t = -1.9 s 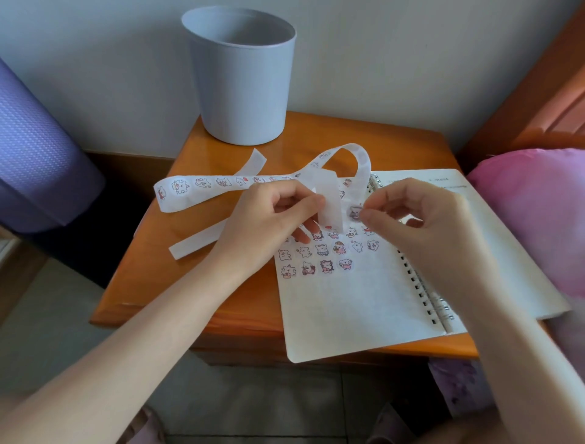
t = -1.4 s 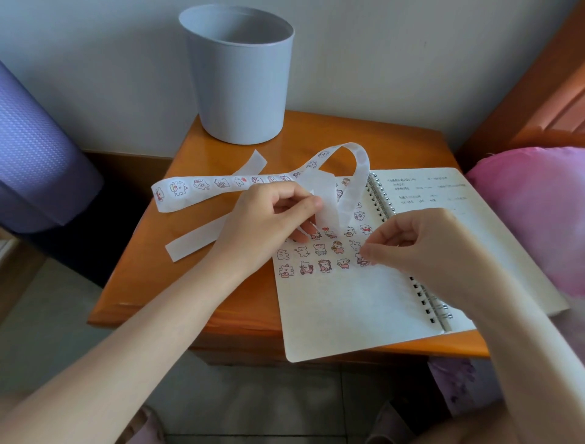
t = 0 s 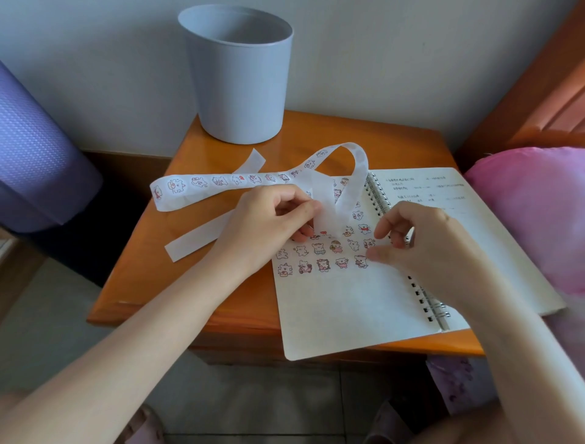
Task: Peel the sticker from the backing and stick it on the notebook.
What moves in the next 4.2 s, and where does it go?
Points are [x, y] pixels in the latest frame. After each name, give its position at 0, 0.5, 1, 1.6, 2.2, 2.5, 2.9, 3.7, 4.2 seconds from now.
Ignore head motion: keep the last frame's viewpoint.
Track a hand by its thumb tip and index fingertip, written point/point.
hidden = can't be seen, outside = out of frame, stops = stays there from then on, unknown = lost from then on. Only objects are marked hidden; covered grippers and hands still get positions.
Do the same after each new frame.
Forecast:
long white sticker backing strip: [324, 199] [323, 198] [324, 198] [324, 193] [329, 186] [328, 186] [329, 191] [324, 195] [324, 196]
small cartoon sticker with red heart: hidden hidden hidden [326, 220] [336, 210] [335, 210] [332, 218] [377, 253] [378, 257]
left hand: [318, 202]/[321, 214] [319, 203]/[322, 216] [320, 202]/[323, 216] [315, 185]/[324, 198] [332, 199]/[337, 201] [333, 201]/[339, 202] [330, 198]/[336, 205] [320, 199]/[327, 209] [320, 198]/[327, 208]
right hand: [359, 248]/[374, 237] [356, 257]/[379, 230] [342, 252]/[376, 226] [329, 218]/[340, 204] [340, 204]/[341, 195] [341, 205]/[340, 196] [336, 213]/[338, 209] [372, 241]/[378, 245] [370, 246]/[377, 250]

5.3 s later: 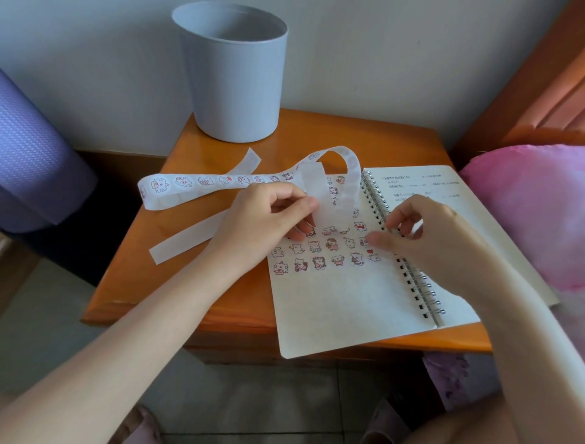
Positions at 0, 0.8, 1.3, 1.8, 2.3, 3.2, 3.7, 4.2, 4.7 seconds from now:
long white sticker backing strip: [318, 195] [317, 193] [317, 188] [311, 179] [320, 181] [316, 192] stops
small cartoon sticker: hidden hidden [325, 214] [322, 202] [322, 207] [285, 284] [282, 287] stops
left hand: [314, 199]/[321, 208] [311, 197]/[316, 209] [308, 178]/[317, 191] [320, 187]/[323, 194] [317, 184]/[326, 199] [304, 188]/[311, 209] stops
right hand: [362, 235]/[385, 226] [374, 249]/[382, 228] [329, 211]/[332, 201] [327, 198]/[325, 189] [326, 202]/[327, 197] [285, 274]/[289, 280] [280, 277]/[284, 281] [281, 281]/[288, 283] [273, 273]/[294, 258]

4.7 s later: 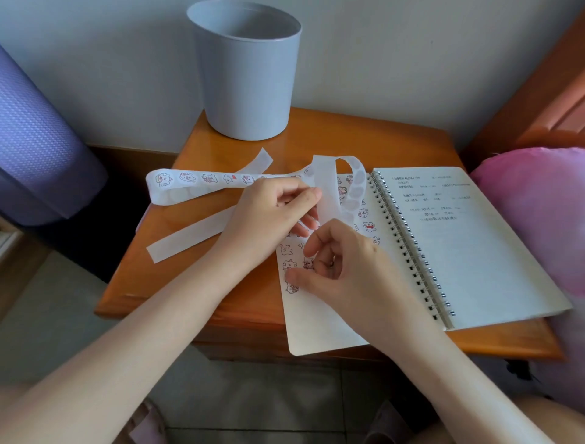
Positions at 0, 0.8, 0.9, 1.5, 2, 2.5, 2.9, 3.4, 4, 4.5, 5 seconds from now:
long white sticker backing strip: [327, 191] [329, 187] [328, 187] [333, 180] [334, 181] [332, 186] [333, 189] [333, 190] [333, 191] [332, 190] [332, 186]
small cartoon sticker: hidden [332, 215] [329, 216] [338, 205] [335, 208] [320, 242] [314, 280] [311, 284] stops
left hand: [316, 187]/[321, 210] [314, 175]/[326, 192] [315, 173]/[324, 191] [333, 190]/[338, 197] [332, 192]/[335, 199] [325, 190]/[332, 205] [324, 193]/[331, 206] [324, 194]/[331, 208] [324, 194]/[330, 208] [325, 194]/[332, 209] [324, 183]/[331, 196]
right hand: [283, 270]/[305, 256] [338, 206]/[351, 199] [331, 215]/[344, 203] [344, 199]/[344, 191] [341, 202]/[342, 199] [321, 236]/[322, 234] [311, 266]/[314, 273] [307, 269]/[312, 276] [306, 274]/[315, 274] [304, 274]/[326, 256] [338, 212]/[348, 202]

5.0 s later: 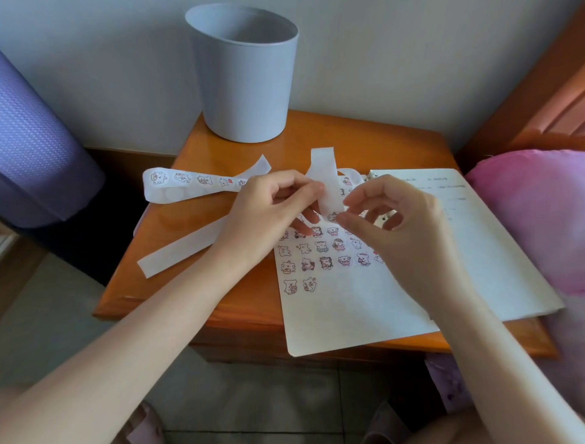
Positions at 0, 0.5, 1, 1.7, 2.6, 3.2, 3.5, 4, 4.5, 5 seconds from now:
small cartoon sticker: [333, 218] [333, 209] [334, 211] [331, 214] [329, 280] stops
left hand: [321, 185]/[328, 197] [333, 195]/[335, 205] [333, 196]/[334, 206] [326, 192]/[326, 206] [325, 198]/[327, 214] [325, 199]/[325, 215] [323, 198]/[325, 215] [323, 197]/[325, 213] [323, 198]/[325, 214] [322, 186]/[326, 200]
right hand: [335, 214]/[345, 204] [340, 207]/[340, 198] [339, 207]/[339, 203] [334, 206]/[340, 203] [322, 270]/[327, 274] [321, 272]/[330, 276] [332, 271]/[342, 258] [321, 259]/[342, 255] [318, 280]/[343, 256] [340, 211]/[353, 203]

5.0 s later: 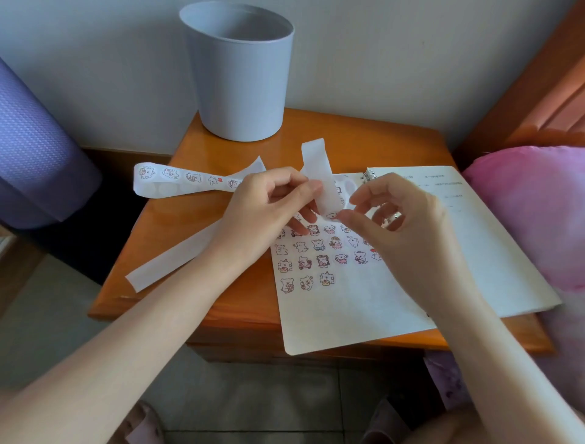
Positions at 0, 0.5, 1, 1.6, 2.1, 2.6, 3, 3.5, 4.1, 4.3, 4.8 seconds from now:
small cartoon sticker with red bow: [332, 216] [336, 206] [336, 209] [332, 214] [347, 262] [346, 273] stops
left hand: [318, 184]/[323, 198] [332, 195]/[335, 201] [334, 197]/[338, 199] [330, 196]/[335, 206] [324, 195]/[330, 209] [325, 198]/[332, 212] [325, 198]/[332, 211] [325, 200]/[332, 213] [324, 199]/[330, 211] [324, 197]/[330, 210] [322, 188]/[331, 202]
right hand: [336, 209]/[350, 201] [345, 198]/[346, 190] [339, 205]/[340, 198] [336, 210]/[340, 207] [340, 253]/[346, 257] [339, 261]/[345, 268] [337, 265]/[343, 270] [336, 270]/[354, 251] [335, 264]/[354, 255] [342, 262]/[353, 254] [339, 212]/[344, 202]

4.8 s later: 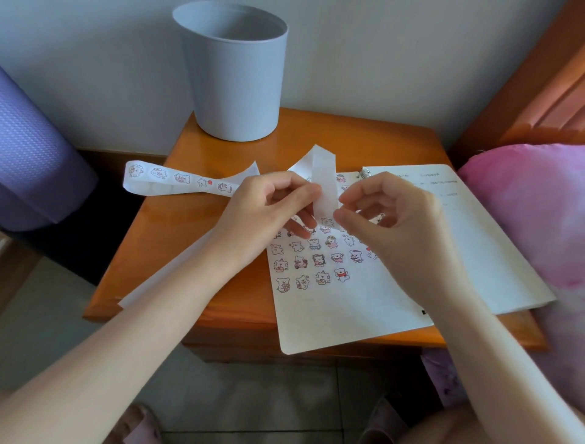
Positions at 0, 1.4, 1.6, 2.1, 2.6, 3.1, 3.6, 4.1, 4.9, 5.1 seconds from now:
small cartoon sticker: [327, 223] [328, 215] [329, 219] [365, 267] [362, 272] stops
left hand: [317, 187]/[326, 202] [330, 194]/[330, 206] [329, 196]/[331, 208] [323, 198]/[327, 211] [323, 198]/[329, 213] [323, 198]/[329, 211] [322, 198]/[326, 212] [320, 201]/[324, 213] [320, 180]/[329, 197] [332, 196]/[337, 206]
right hand: [334, 211]/[339, 201] [334, 209]/[334, 205] [333, 212]/[334, 211] [352, 258]/[358, 260] [354, 261]/[359, 264] [354, 264]/[359, 266] [359, 252]/[366, 245] [348, 269]/[363, 254] [336, 208]/[349, 194] [340, 201]/[348, 191]

